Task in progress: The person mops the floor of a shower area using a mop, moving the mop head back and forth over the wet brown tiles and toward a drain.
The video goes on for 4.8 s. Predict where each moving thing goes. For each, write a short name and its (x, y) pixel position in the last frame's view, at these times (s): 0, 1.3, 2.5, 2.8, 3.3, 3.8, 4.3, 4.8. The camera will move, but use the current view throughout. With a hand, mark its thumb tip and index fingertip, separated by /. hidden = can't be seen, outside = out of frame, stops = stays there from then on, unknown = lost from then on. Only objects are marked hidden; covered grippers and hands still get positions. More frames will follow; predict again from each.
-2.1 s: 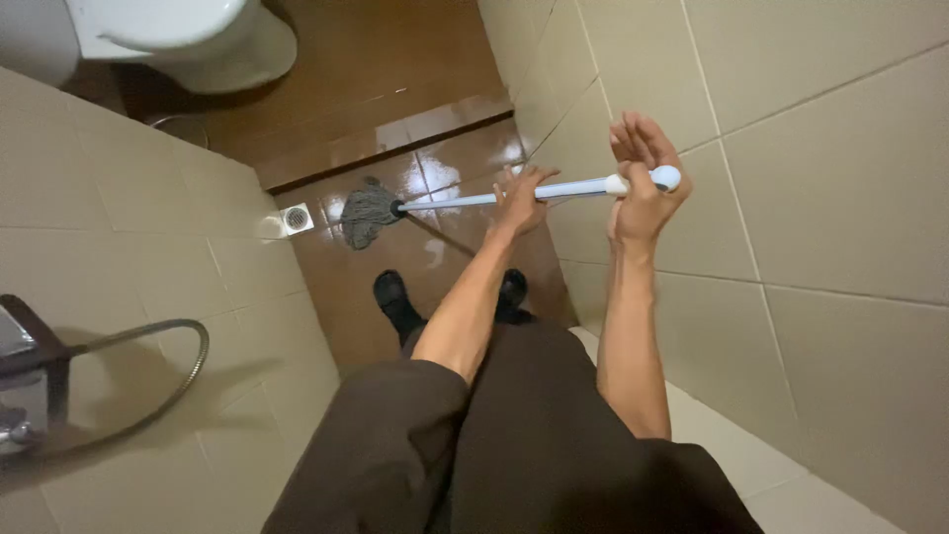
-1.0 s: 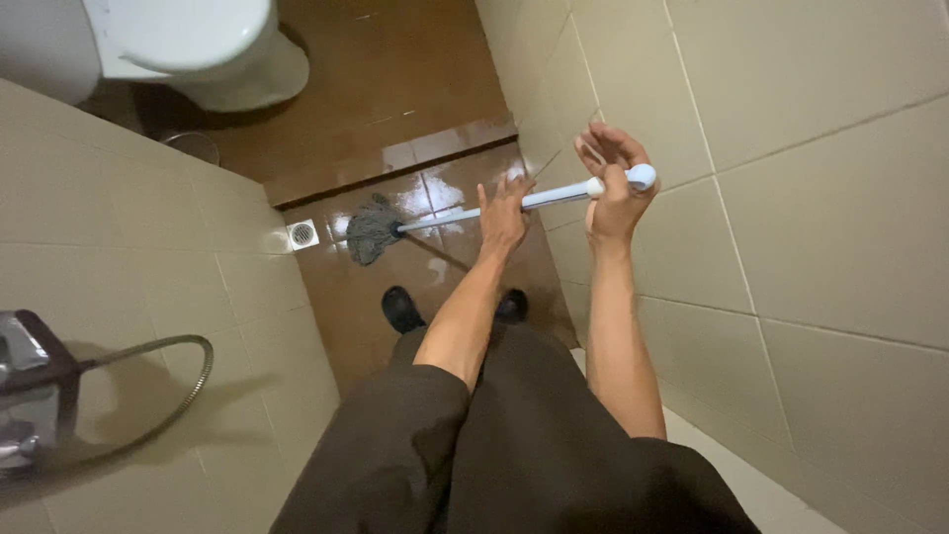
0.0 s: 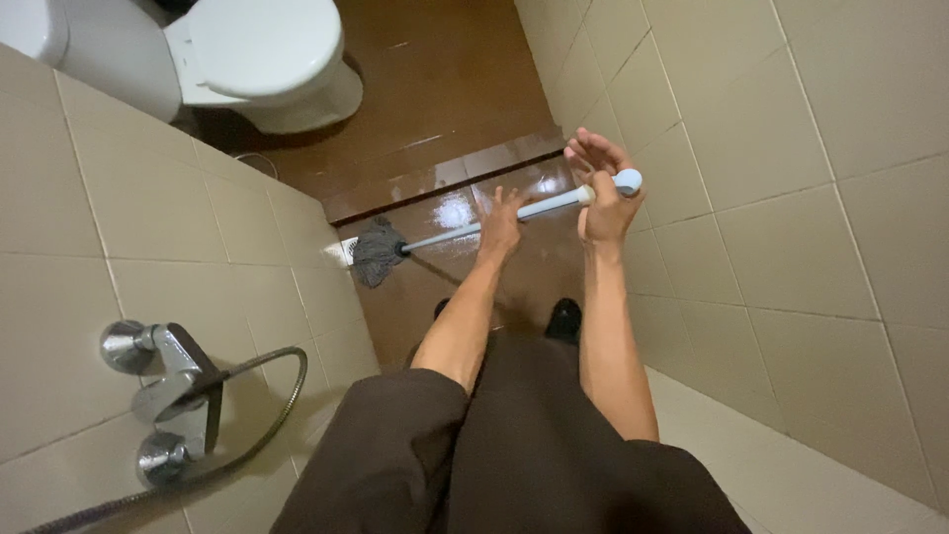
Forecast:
string mop with light blue handle: (476, 228) (561, 266) (498, 248) (492, 250) (501, 256) (513, 267) (549, 285) (584, 293)
left hand: (505, 221)/(527, 192) (600, 257)/(611, 224) (543, 251)/(557, 221) (536, 258)/(551, 223) (545, 269)/(552, 231) (544, 273)/(562, 248) (579, 293)/(597, 272) (605, 287)/(627, 273)
right hand: (596, 173)/(592, 138) (720, 228)/(720, 192) (651, 219)/(655, 186) (639, 229)/(648, 193) (647, 248)/(656, 213) (661, 269)/(669, 242) (710, 297)/(720, 272) (749, 305)/(755, 280)

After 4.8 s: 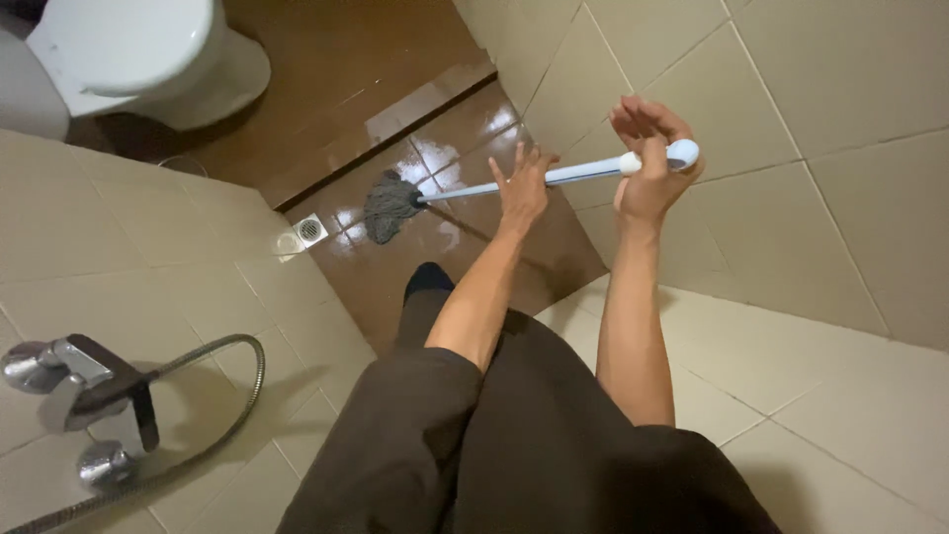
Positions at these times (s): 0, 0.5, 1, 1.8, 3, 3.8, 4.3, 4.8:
string mop with light blue handle: (498, 187) (488, 196) (428, 201) (343, 215) (383, 211) (391, 218) (344, 234) (325, 248)
left hand: (535, 179)/(554, 158) (523, 183)/(541, 162) (479, 190)/(482, 163) (398, 179)/(408, 154) (444, 176)/(436, 146) (446, 177)/(440, 150) (400, 194)/(395, 171) (399, 211)/(386, 181)
right hand: (647, 139)/(645, 107) (628, 146)/(624, 112) (547, 150)/(536, 116) (404, 129)/(380, 94) (455, 105)/(428, 76) (450, 113)/(423, 87) (393, 138)/(366, 114) (356, 163)/(325, 137)

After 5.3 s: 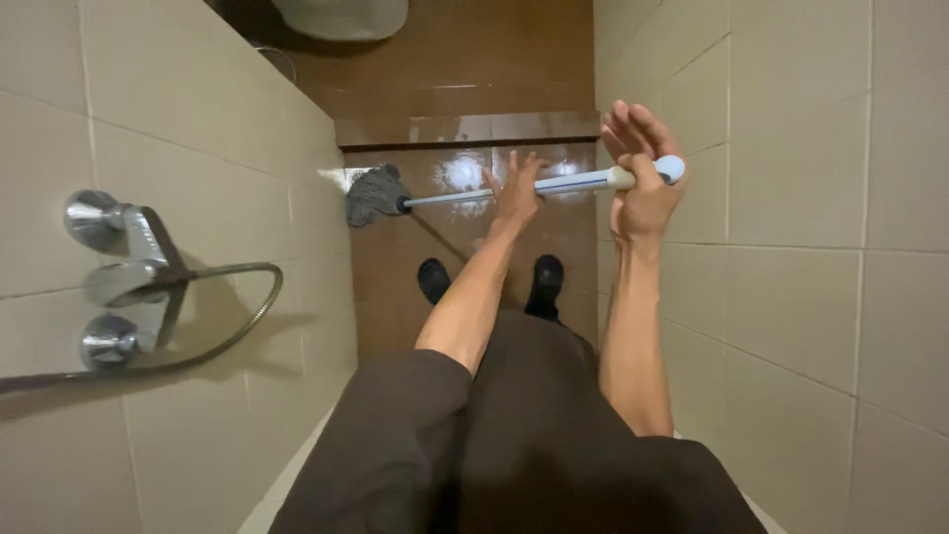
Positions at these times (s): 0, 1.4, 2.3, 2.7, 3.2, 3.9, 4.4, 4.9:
string mop with light blue handle: (489, 193) (535, 221) (428, 246) (405, 246) (429, 246) (497, 229) (498, 228) (460, 230)
left hand: (526, 199)/(546, 165) (577, 214)/(586, 186) (476, 231)/(478, 210) (451, 226)/(455, 204) (474, 231)/(481, 211) (559, 218)/(565, 190) (553, 214)/(558, 190) (520, 220)/(536, 196)
right hand: (631, 158)/(636, 109) (692, 177)/(690, 147) (515, 207)/(506, 166) (500, 238)/(487, 170) (527, 239)/(517, 168) (623, 195)/(622, 148) (640, 182)/(626, 164) (613, 177)/(605, 157)

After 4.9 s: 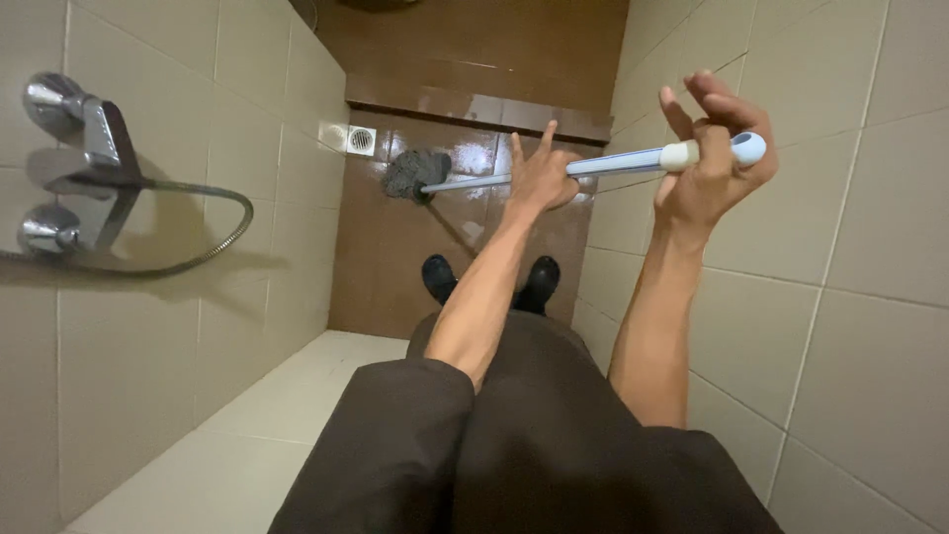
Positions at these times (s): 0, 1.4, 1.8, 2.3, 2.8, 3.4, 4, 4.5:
string mop with light blue handle: (509, 178) (468, 136) (490, 150) (525, 170) (523, 191) (518, 177) (487, 178) (424, 182)
left hand: (564, 184)/(585, 162) (513, 156)/(528, 131) (538, 159)/(559, 144) (581, 166)/(596, 151) (573, 186)/(591, 179) (576, 179)/(599, 154) (534, 180)/(551, 144) (481, 175)/(495, 150)
right hand: (707, 129)/(706, 104) (599, 104)/(600, 76) (638, 95)/(633, 69) (680, 118)/(671, 79) (705, 128)/(702, 93) (727, 133)/(742, 98) (648, 136)/(635, 126) (553, 112)/(537, 103)

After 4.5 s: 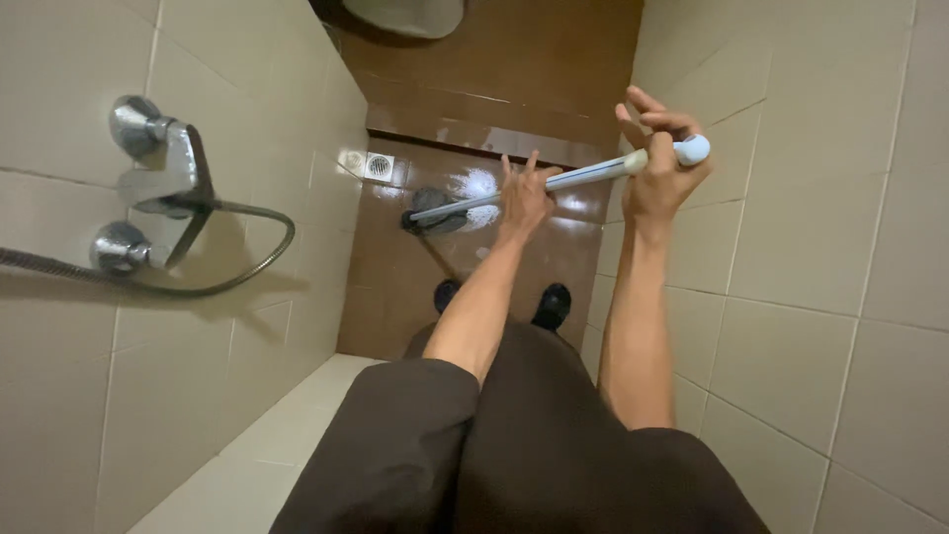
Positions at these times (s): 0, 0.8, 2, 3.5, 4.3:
string mop with light blue handle: (503, 196) (491, 207) (655, 205) (540, 189) (521, 188)
left hand: (545, 192)/(561, 168) (527, 210)/(539, 172) (679, 204)/(706, 173) (570, 195)/(594, 159) (546, 203)/(563, 175)
right hand: (660, 130)/(647, 121) (628, 164)/(636, 132) (878, 165)/(897, 141) (716, 140)/(721, 127) (641, 159)/(668, 139)

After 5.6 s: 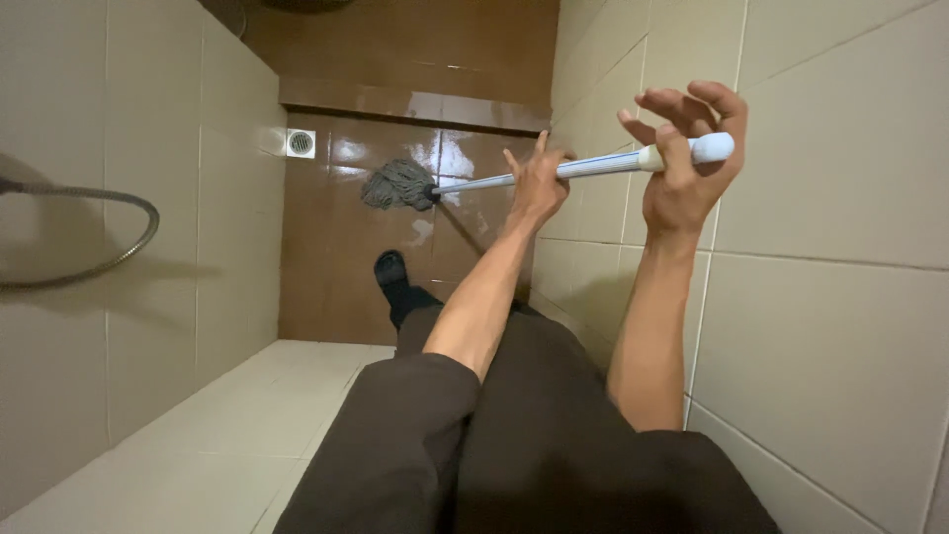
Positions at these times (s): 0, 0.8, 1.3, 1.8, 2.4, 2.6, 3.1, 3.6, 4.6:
string mop with light blue handle: (515, 178) (452, 169) (432, 161) (436, 169) (501, 185) (522, 191) (531, 191) (510, 167) (413, 97)
left hand: (556, 178)/(573, 158) (506, 181)/(519, 153) (477, 176)/(488, 152) (475, 182)/(503, 158) (546, 189)/(567, 161) (576, 190)/(589, 164) (569, 190)/(590, 162) (549, 175)/(567, 150) (466, 129)/(480, 91)
right hand: (667, 130)/(696, 86) (599, 114)/(611, 107) (567, 117)/(575, 119) (556, 138)/(568, 95) (658, 159)/(668, 116) (693, 159)/(709, 117) (705, 160)/(714, 131) (678, 134)/(688, 114) (553, 25)/outside

